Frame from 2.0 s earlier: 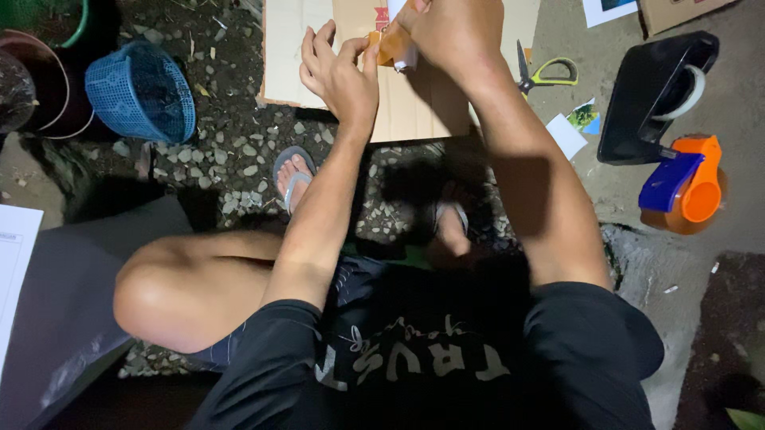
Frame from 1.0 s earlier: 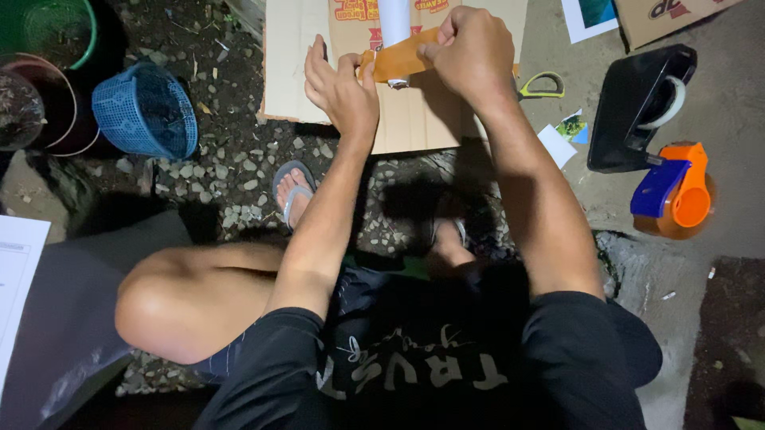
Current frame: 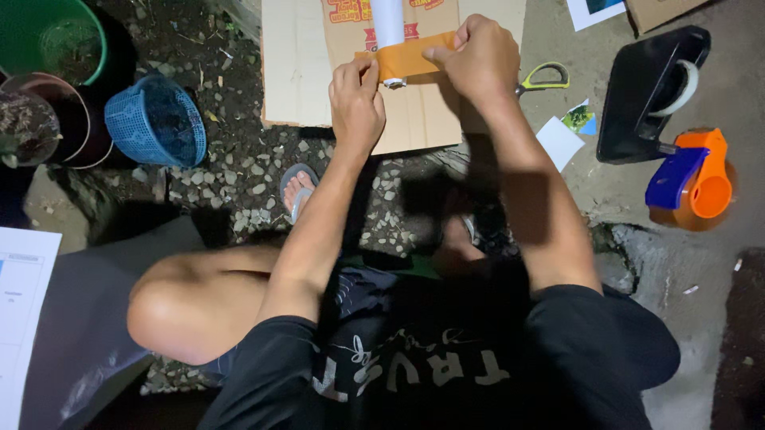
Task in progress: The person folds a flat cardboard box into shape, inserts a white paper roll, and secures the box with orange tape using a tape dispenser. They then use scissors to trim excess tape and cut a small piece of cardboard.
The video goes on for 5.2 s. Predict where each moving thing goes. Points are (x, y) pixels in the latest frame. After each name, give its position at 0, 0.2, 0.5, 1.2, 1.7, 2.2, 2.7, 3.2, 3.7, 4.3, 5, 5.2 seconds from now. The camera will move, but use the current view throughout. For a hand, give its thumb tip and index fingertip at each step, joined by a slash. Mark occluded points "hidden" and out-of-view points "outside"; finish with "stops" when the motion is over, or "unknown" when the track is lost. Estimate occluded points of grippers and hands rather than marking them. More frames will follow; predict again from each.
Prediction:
brown printed cardboard box: (409, 93) (409, 93) (409, 93) (409, 93) (409, 93) (409, 93) (409, 93) (409, 93) (409, 93) (439, 75) (460, 122) (460, 122)
white paper roll: (387, 24) (387, 24) (387, 24) (387, 24) (387, 24) (387, 24) (387, 24) (387, 24) (387, 24) (410, 36) (425, 53) (425, 53)
orange and blue tape dispenser: (693, 179) (693, 179) (693, 179) (693, 179) (693, 179) (693, 179) (693, 179) (693, 179) (693, 179) (693, 179) (690, 174) (721, 164)
strip of orange tape: (404, 59) (406, 60) (401, 63) (396, 65) (396, 66) (395, 67) (398, 68) stops
left hand: (373, 88)/(375, 62) (373, 95)/(375, 63) (375, 97)/(375, 63) (379, 98)/(378, 64) (380, 100)/(377, 65) (379, 99)/(377, 65) (378, 102)/(377, 64) (381, 105)/(374, 66) (383, 105)/(373, 65) (362, 101)/(369, 74) (461, 183)/(468, 177) (487, 215)/(496, 206)
right hand: (429, 55)/(463, 54) (427, 57)/(464, 56) (422, 62)/(457, 59) (415, 67)/(445, 58) (413, 69)/(443, 62) (412, 67)/(460, 48) (443, 75)/(444, 54) (404, 103)/(413, 59) (399, 104)/(415, 62) (469, 128)/(461, 107) (645, 172)/(684, 175) (703, 175)/(728, 170)

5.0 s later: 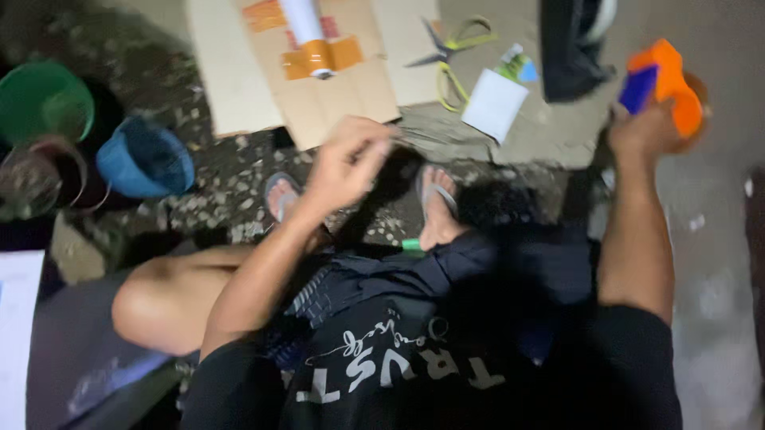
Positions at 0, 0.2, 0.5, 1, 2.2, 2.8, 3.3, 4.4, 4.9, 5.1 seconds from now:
orange and blue tape dispenser: (663, 93) (692, 73) (719, 122) (527, 176) (476, 187) (504, 176) (522, 187) (520, 187) (499, 223) (504, 217)
strip of orange tape: hidden hidden hidden hidden (412, 154) (377, 123) (384, 126) (408, 159) (361, 145) (354, 140)
left hand: (380, 143)/(385, 135) (411, 168)/(420, 158) (429, 173)/(434, 162) (290, 256)/(296, 240) (405, 149)/(415, 138) (306, 85)/(308, 88) (305, 83)/(303, 78) (326, 156)/(332, 156) (268, 85)/(263, 87) (253, 78)/(248, 83)
right hand: (613, 102)/(658, 96) (673, 89)/(702, 77) (716, 140)/(740, 119) (509, 240)/(550, 171) (483, 238)/(504, 169) (512, 227)/(541, 155) (527, 230)/(561, 175) (508, 230)/(542, 184) (502, 268)/(530, 213) (502, 263)/(528, 194)

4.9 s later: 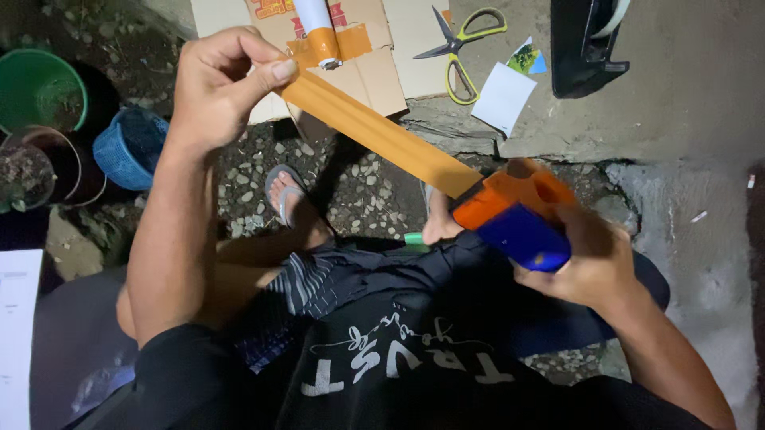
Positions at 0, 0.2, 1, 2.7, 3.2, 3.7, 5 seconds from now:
orange and blue tape dispenser: (516, 213) (521, 206) (521, 152) (668, 59) (670, 75) stops
strip of orange tape: (380, 134) (373, 128) (434, 150) hidden hidden (315, 28) outside
left hand: (285, 71)/(280, 73) (271, 63)/(265, 69) (393, 175)/(397, 171) unknown
right hand: (519, 257)/(548, 202) (519, 253)/(546, 184) (510, 191)/(549, 166) (629, 82)/(677, 74) (472, 102)/(475, 59) (427, 79)/(427, 79) outside

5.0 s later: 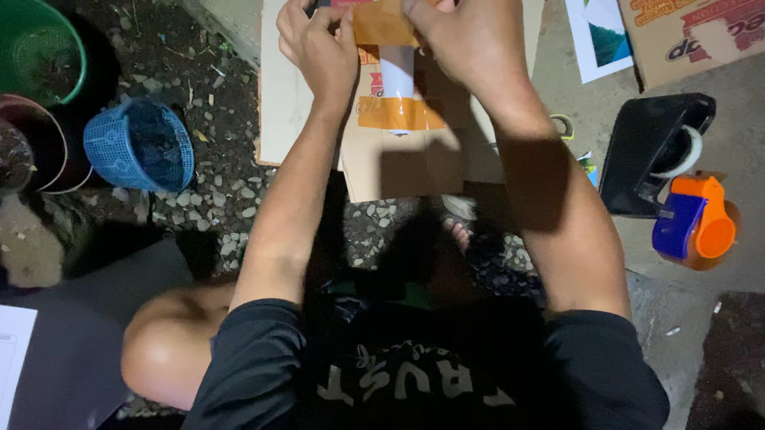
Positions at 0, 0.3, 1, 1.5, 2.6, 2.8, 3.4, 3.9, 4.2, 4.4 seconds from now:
strip of orange tape: (385, 24) (385, 26) (383, 28) (381, 25) (394, 32) (397, 37) (397, 43) (390, 43) stops
left hand: (353, 14)/(345, 19) (349, 21)/(342, 29) (346, 26)/(338, 23) (347, 24)/(339, 21) (355, 54)/(357, 33) (362, 70)/(358, 34) (370, 77)/(360, 36) stops

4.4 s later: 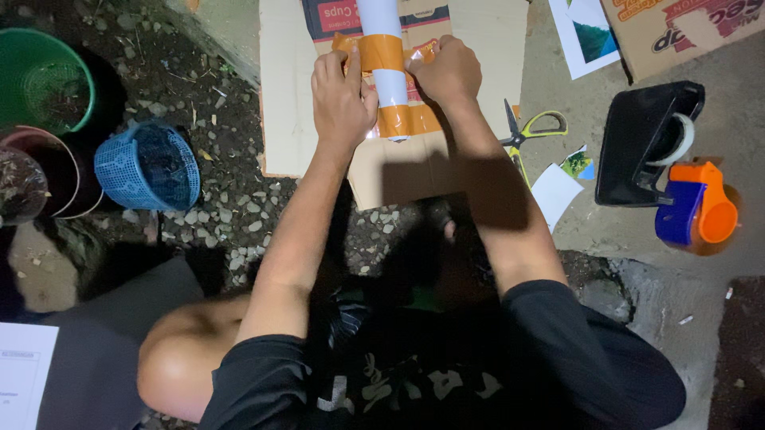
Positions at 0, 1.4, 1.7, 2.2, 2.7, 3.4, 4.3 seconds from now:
brown printed cardboard box: (415, 93) (415, 93) (415, 93) (415, 98) (399, 104) (396, 98) (367, 147)
white paper roll: (387, 74) (387, 74) (387, 74) (387, 74) (388, 81) (396, 81) (361, 95)
strip of orange tape: (396, 121) (396, 121) (396, 121) (396, 121) (395, 122) hidden (428, 211)
strip of orange tape: (382, 53) (384, 55) (383, 57) (383, 56) (385, 55) (394, 59) (390, 141)
left hand: (367, 89)/(353, 48) (366, 88)/(355, 49) (367, 89)/(354, 51) (360, 98)/(335, 61) (354, 101)/(335, 67) (378, 93)/(378, 64) (377, 162)/(403, 105)
right hand: (408, 64)/(435, 59) (433, 55)/(456, 44) (421, 84)/(431, 53) (440, 121)/(459, 98) (432, 109)/(446, 88) (397, 106)/(414, 80) (423, 216)/(427, 166)

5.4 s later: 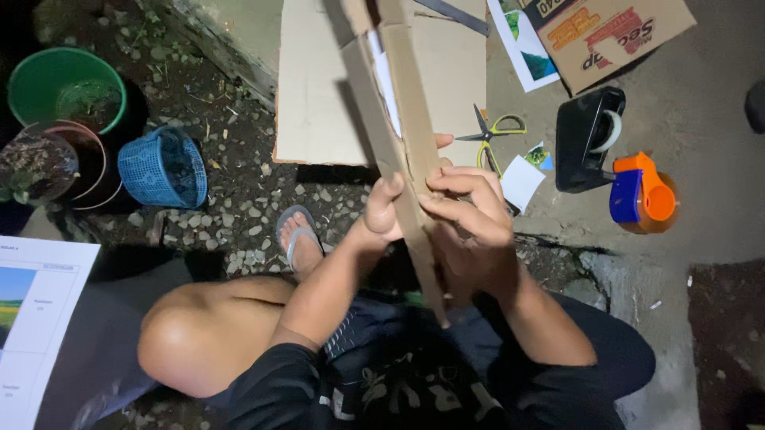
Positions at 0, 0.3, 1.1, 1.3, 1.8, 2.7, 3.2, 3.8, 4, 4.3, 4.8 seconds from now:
brown printed cardboard box: (400, 131) (435, 179) (394, 154) (375, 168) (362, 171) (360, 165) (365, 159) (379, 157) (388, 152) (433, 144) (394, 120)
white paper roll: (384, 78) (388, 96) (398, 141) (400, 152) hidden hidden hidden hidden hidden hidden hidden
strip of orange tape: (429, 160) (442, 182) (380, 112) (351, 135) hidden hidden hidden hidden hidden hidden hidden
left hand: (396, 182)/(446, 141) (413, 175)/(458, 182) (427, 199)/(400, 130) (422, 180)/(388, 116) (405, 182)/(379, 116) (399, 173)/(373, 120) (390, 160)/(366, 117) (399, 155)/(377, 121) (398, 156)/(380, 124) (338, 153)/(332, 137) (381, 117)/(384, 82)
right hand: (427, 217)/(426, 199) (467, 203)/(448, 135) (451, 223)/(482, 149) (441, 232)/(456, 152) (436, 190)/(430, 157) (430, 177)/(424, 158) (422, 231)/(423, 141) (433, 212)/(432, 141) (437, 206)/(438, 138) (455, 162)/(456, 115) (403, 124)/(397, 97)

